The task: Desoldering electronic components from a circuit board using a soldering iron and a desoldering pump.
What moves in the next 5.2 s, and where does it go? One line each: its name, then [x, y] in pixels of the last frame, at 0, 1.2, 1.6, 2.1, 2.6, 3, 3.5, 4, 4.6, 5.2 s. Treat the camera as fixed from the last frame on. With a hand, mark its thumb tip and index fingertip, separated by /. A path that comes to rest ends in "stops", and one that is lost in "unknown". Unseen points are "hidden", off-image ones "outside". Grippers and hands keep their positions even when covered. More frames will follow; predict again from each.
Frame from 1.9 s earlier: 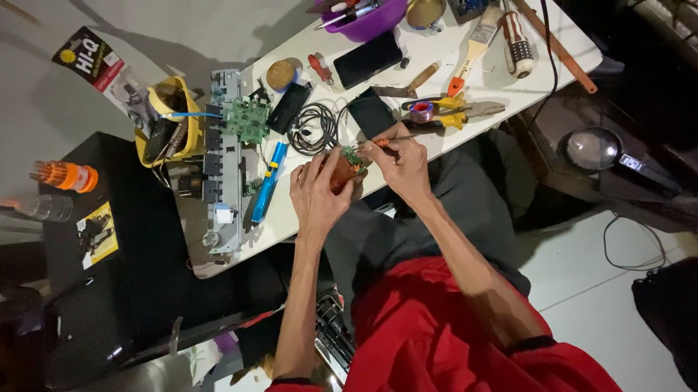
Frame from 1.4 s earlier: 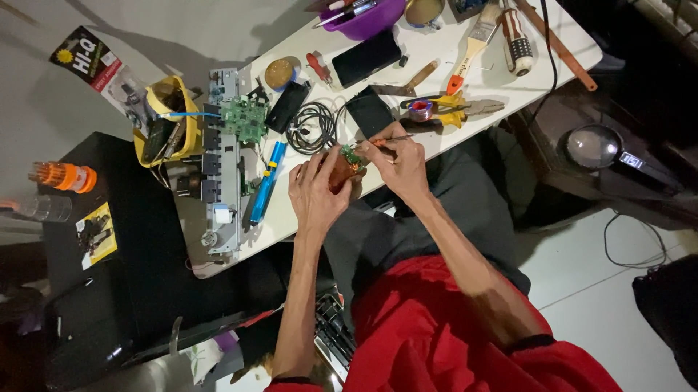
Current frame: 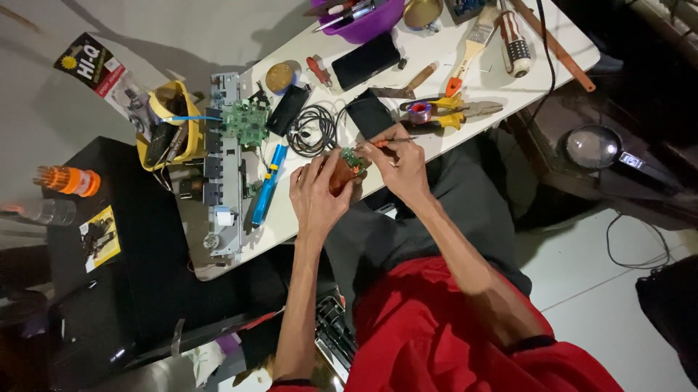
thin metal tool with orange grip: [387, 142] [424, 120] [456, 73] [470, 80] stops
black magnifying glass: [593, 147] [593, 147] [593, 147] [595, 148] [596, 148] [469, 149] [356, 182] [351, 183] [348, 184] [344, 185]
left hand: [350, 181]/[340, 150] [355, 181]/[342, 150] [363, 179]/[342, 153] [363, 179]/[340, 152] [365, 181]/[342, 153] [360, 179]/[340, 151] [357, 175]/[340, 150] stops
right hand: [368, 142]/[373, 139] [410, 127]/[417, 119] [472, 88]/[467, 80] [585, 132]/[582, 112] [627, 168]/[636, 155] [492, 178]/[505, 161] [390, 198]/[390, 182] [384, 197]/[385, 182] stops

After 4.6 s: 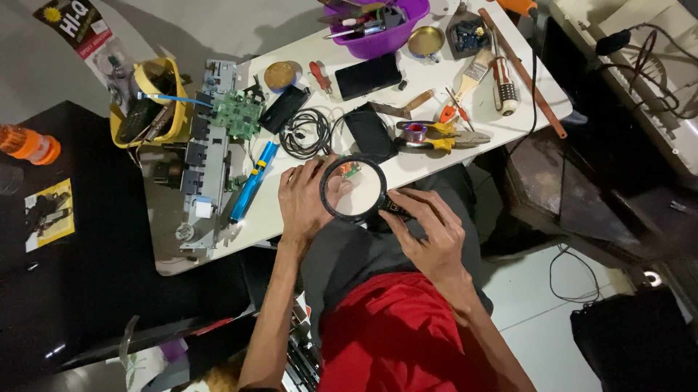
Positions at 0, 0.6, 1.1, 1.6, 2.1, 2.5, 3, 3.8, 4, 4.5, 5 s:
thin metal tool with orange grip: [461, 111] [461, 111] [461, 111] [461, 111] [461, 111] [461, 111] [461, 111] [459, 103] [458, 100] [379, 140] [373, 138]
black magnifying glass: [353, 188] [351, 189] [350, 189] [351, 188] [349, 189] [430, 193] [572, 188] [569, 183] stops
right hand: [383, 206]/[388, 193] [383, 202]/[389, 188] [380, 206]/[385, 193] [381, 206]/[386, 192] [379, 205]/[384, 191] [451, 211]/[456, 198] [588, 210]/[600, 203] [456, 118]/[461, 112] [445, 100]/[451, 94] [374, 141]/[376, 135] [360, 139]/[369, 136]

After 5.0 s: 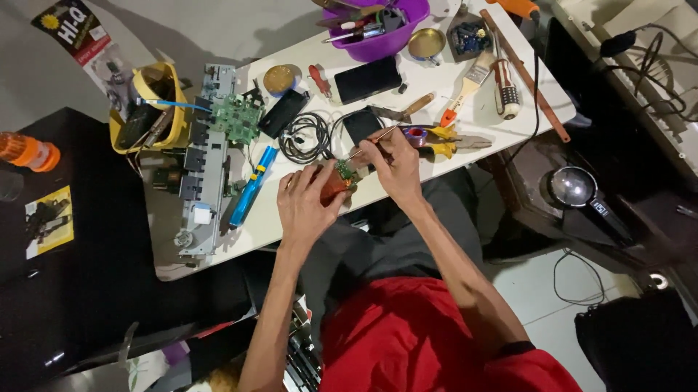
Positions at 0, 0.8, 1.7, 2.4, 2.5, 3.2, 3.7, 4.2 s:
thin metal tool with orange grip: [373, 142] [367, 128] [360, 131] [368, 134] [371, 133] [379, 154] [375, 186] [371, 196]
right hand: [360, 143]/[369, 140] [357, 139]/[361, 132] [347, 141]/[358, 137] [360, 140]/[368, 137] [363, 141]/[367, 139] [369, 155]/[379, 154] [360, 180]/[372, 180] [359, 185]/[366, 181]

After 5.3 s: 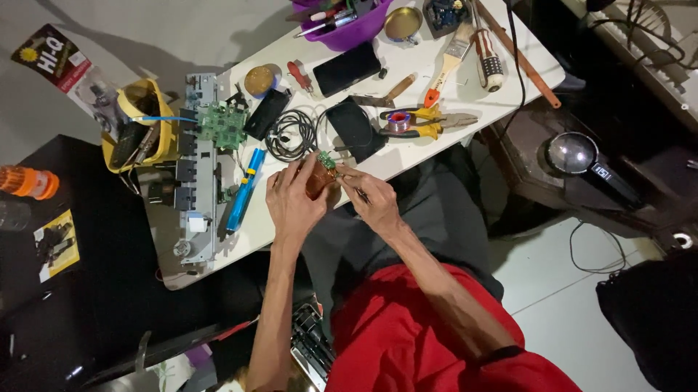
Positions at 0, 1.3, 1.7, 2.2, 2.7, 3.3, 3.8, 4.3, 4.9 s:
orange battery pack with green circuit board: [320, 176] [320, 176] [319, 177] [319, 177] [320, 177] [321, 177] [324, 177] [326, 177] [310, 188]
thin metal tool with orange grip: [356, 188] [357, 184] [357, 184] [357, 185] [359, 186] [360, 185] [406, 163] [441, 92] [440, 95]
left hand: [327, 188]/[317, 153] [327, 186]/[316, 154] [328, 184]/[318, 153] [328, 185]/[317, 153] [327, 189]/[317, 155] [328, 184]/[318, 155] [337, 189]/[321, 154] [340, 188]/[322, 153] [326, 209]/[299, 185]
right hand: [338, 174]/[342, 168] [332, 174]/[343, 172] [336, 176]/[354, 162] [336, 175]/[348, 165] [337, 176]/[345, 175] [347, 174]/[353, 171] [389, 158]/[399, 157] [446, 95]/[433, 86] [434, 113]/[436, 95]

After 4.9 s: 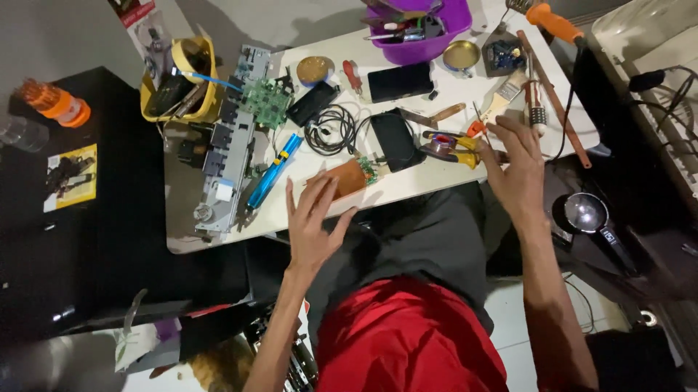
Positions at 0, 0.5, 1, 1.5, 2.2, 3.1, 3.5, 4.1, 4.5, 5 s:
small solder wire spool: [443, 144] [443, 144] [443, 144] [443, 144] [443, 152] [411, 220] [404, 214] [378, 147] [383, 91] [375, 91]
orange soldering iron: [551, 22] [551, 22] [551, 22] [551, 22] [551, 22] [551, 22] [551, 22] [551, 22] [551, 22] [565, 25]
left hand: [356, 206]/[339, 177] [304, 240]/[301, 232] [402, 238]/[417, 189] [305, 119]/[301, 99] [444, 157]/[446, 150] [416, 233]/[414, 207] [417, 221]/[417, 208] [389, 153]/[384, 146] [390, 101]/[383, 79] [385, 99]/[391, 84]

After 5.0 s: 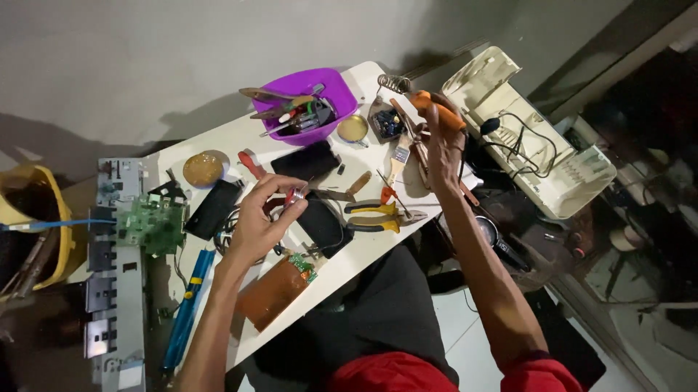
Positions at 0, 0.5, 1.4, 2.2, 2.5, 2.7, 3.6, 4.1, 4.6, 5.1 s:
orange battery pack with green circuit board: [275, 291] [275, 291] [290, 275] [287, 282] [292, 282] [299, 282] [328, 260] [333, 257] [335, 256] [335, 246]
small solder wire spool: [294, 198] [314, 214] [311, 265] [297, 289] [309, 286] [319, 285] [353, 253] hidden hidden hidden
orange soldering iron: [434, 108] [461, 197] [394, 236] [351, 218] [349, 214] [361, 216] [421, 228] [375, 239] [430, 220] [429, 216]
black rectangular device with matte edges: [324, 224] [324, 224] [324, 224] [316, 208] [311, 204] [315, 204] [324, 201] stops
short black USB cable: [276, 221] [276, 221] [276, 221] [327, 241] [328, 237] [338, 237] [367, 189] stops
left hand: [307, 203]/[308, 185] [298, 199]/[307, 197] [314, 284]/[297, 256] [305, 302]/[282, 270] [311, 301]/[288, 269] [318, 301]/[294, 268] [344, 277]/[323, 244] [356, 275]/[332, 248] [357, 267]/[341, 240] [356, 252]/[342, 225]
right hand: [434, 103]/[437, 93] [459, 195]/[460, 186] [370, 237]/[379, 227] [334, 226]/[337, 214] [337, 219]/[337, 207] [347, 222]/[347, 210] [398, 222]/[400, 215] [363, 237]/[358, 236] [401, 221]/[412, 208] [408, 219]/[413, 204]

